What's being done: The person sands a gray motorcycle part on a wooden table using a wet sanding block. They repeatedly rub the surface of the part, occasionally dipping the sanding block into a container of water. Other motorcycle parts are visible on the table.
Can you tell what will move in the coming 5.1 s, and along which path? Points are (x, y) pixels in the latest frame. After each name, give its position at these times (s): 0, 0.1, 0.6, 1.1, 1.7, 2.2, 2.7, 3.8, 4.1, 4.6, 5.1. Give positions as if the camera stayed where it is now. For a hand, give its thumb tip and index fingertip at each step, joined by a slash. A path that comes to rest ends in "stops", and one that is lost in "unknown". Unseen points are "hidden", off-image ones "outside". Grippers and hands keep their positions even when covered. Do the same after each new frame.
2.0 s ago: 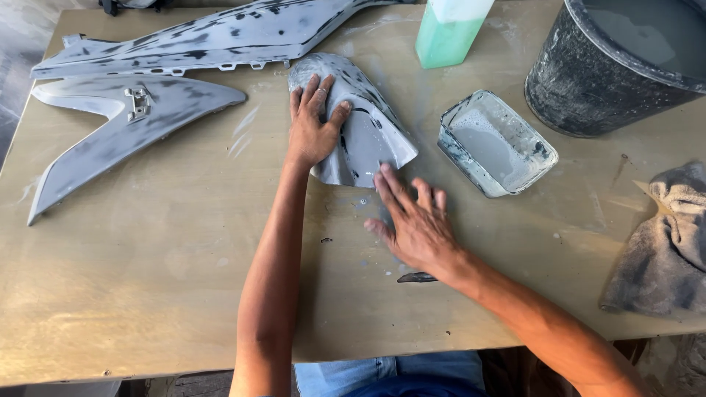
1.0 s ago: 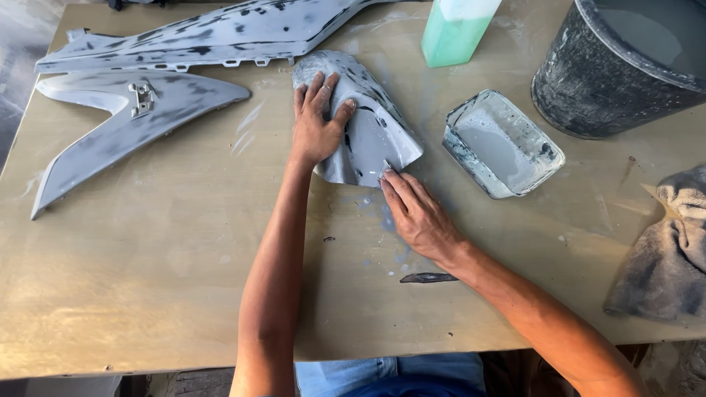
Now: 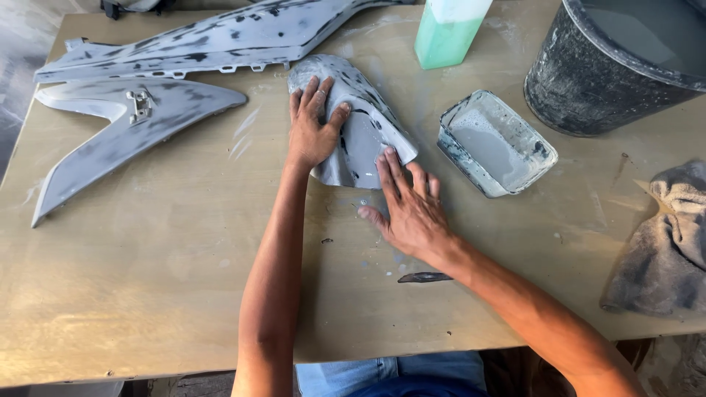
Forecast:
small gray sanding pad: (386, 150) (388, 164) (380, 160) (391, 155) (391, 153) (391, 149) (385, 166) hidden hidden hidden hidden
right hand: (362, 209)/(382, 159) (361, 226)/(382, 173) (362, 226)/(376, 170) (357, 220)/(383, 166) (363, 213)/(385, 159) (359, 213)/(385, 160) (364, 228)/(376, 176) (357, 229)/(362, 181) (362, 234)/(367, 184) (369, 230)/(388, 172) (366, 220)/(383, 165)

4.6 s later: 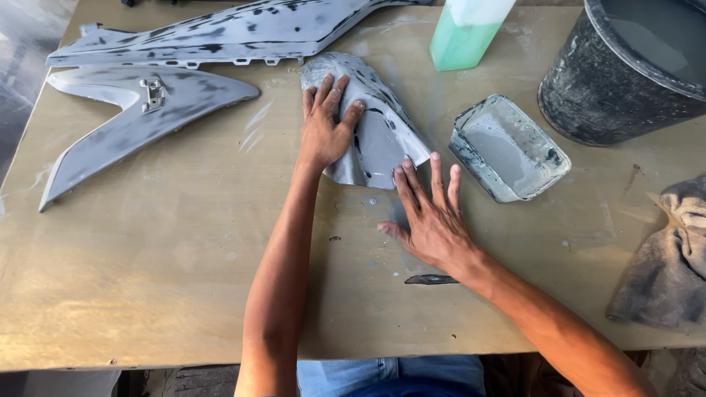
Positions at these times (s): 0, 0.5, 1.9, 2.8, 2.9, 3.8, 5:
small curved gray motorcycle part: (363, 120) (361, 119) (355, 121) (363, 124) (369, 127) (369, 132) (372, 132)
small gray sanding pad: hidden hidden (403, 126) (431, 148) (464, 119) hidden hidden
left hand: (358, 107)/(345, 80) (355, 105)/(343, 80) (356, 109)/(346, 85) (362, 114)/(349, 86) (366, 117)/(352, 87) (372, 111)/(364, 93) (367, 110)/(363, 90)
right hand: (377, 227)/(398, 170) (375, 217)/(393, 162) (383, 179)/(402, 134) (440, 155)/(431, 148) (473, 123)/(465, 116) (375, 162)/(372, 139) (374, 234)/(386, 169)

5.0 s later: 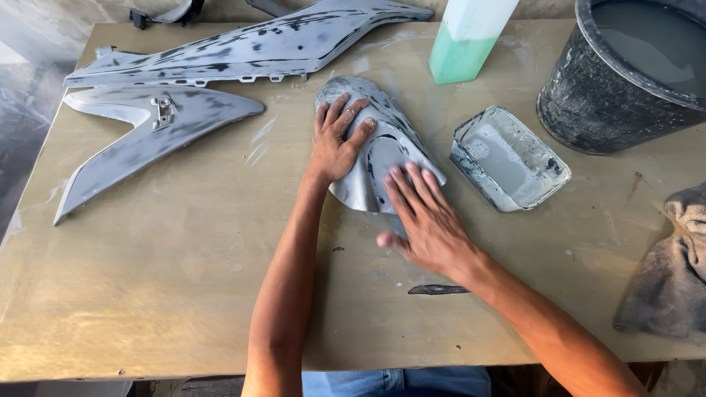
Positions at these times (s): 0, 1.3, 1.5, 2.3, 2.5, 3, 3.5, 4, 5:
right hand: (376, 244)/(388, 179) (382, 223)/(391, 172) (367, 203)/(376, 152) (383, 247)/(388, 191) (363, 197)/(373, 150) (361, 201)/(370, 154) (364, 199)/(370, 152) (371, 201)/(381, 152) (385, 226)/(400, 175)

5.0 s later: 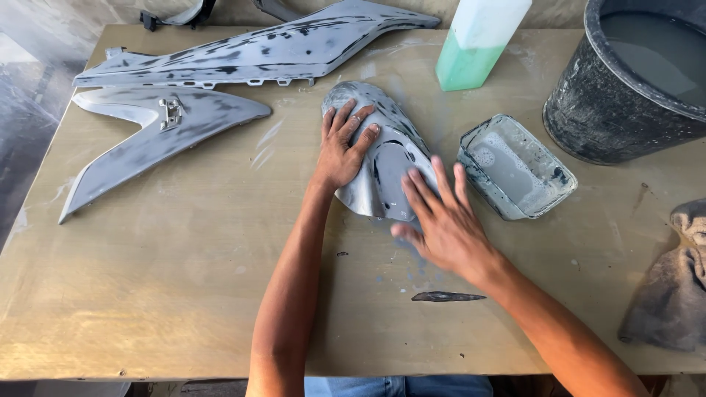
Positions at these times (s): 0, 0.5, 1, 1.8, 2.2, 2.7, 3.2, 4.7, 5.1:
left hand: (376, 129)/(372, 111) (376, 128)/(372, 110) (376, 128)/(371, 110) (363, 123)/(370, 109) (366, 123)/(372, 109) (380, 134)/(372, 111) stops
right hand: (389, 230)/(404, 179) (388, 262)/(396, 203) (389, 280)/(397, 206) (364, 199)/(371, 154) (374, 225)/(382, 172) (382, 237)/(391, 184) (397, 235)/(409, 184) (375, 243)/(398, 172) (373, 231)/(392, 170)

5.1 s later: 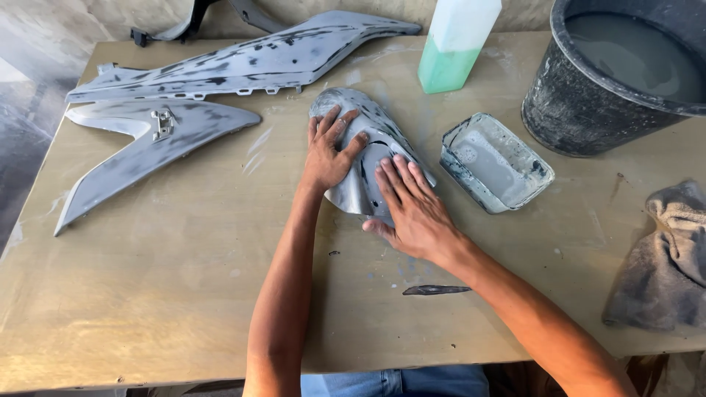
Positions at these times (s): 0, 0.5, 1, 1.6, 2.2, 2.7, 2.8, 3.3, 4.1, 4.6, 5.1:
small curved gray motorcycle part: (367, 152) (366, 164) (356, 167) (355, 166) (355, 165) (356, 164) stops
left hand: (364, 141)/(356, 118) (369, 150)/(357, 127) (367, 151)/(370, 134) (365, 140)/(366, 136) (365, 140)/(367, 133) (364, 138)/(370, 129) stops
right hand: (362, 229)/(378, 170) (375, 238)/(383, 179) (383, 249)/(377, 188) (372, 222)/(376, 165) (370, 223)/(375, 164) (369, 216)/(374, 162) (373, 225)/(376, 167) (367, 218)/(372, 165) (397, 257)/(387, 197) (389, 245)/(383, 189) (381, 221)/(379, 177)

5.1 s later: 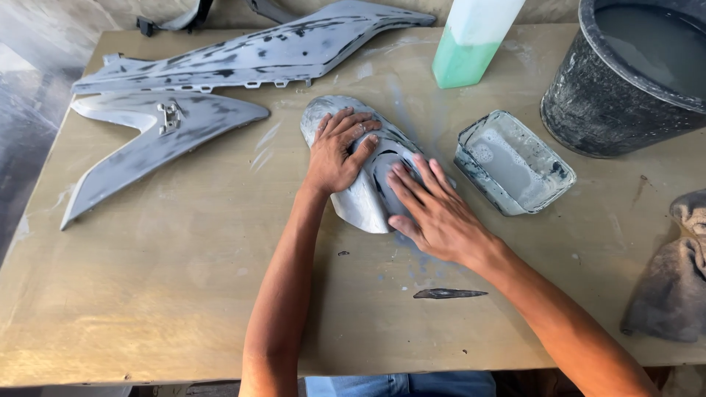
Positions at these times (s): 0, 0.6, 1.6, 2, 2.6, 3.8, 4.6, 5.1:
right hand: (389, 223)/(388, 177) (409, 207)/(396, 186) (392, 204)/(383, 168) (392, 214)/(390, 177) (385, 204)/(380, 165) (382, 219)/(388, 161) (396, 242)/(407, 185) (395, 240)/(405, 182)

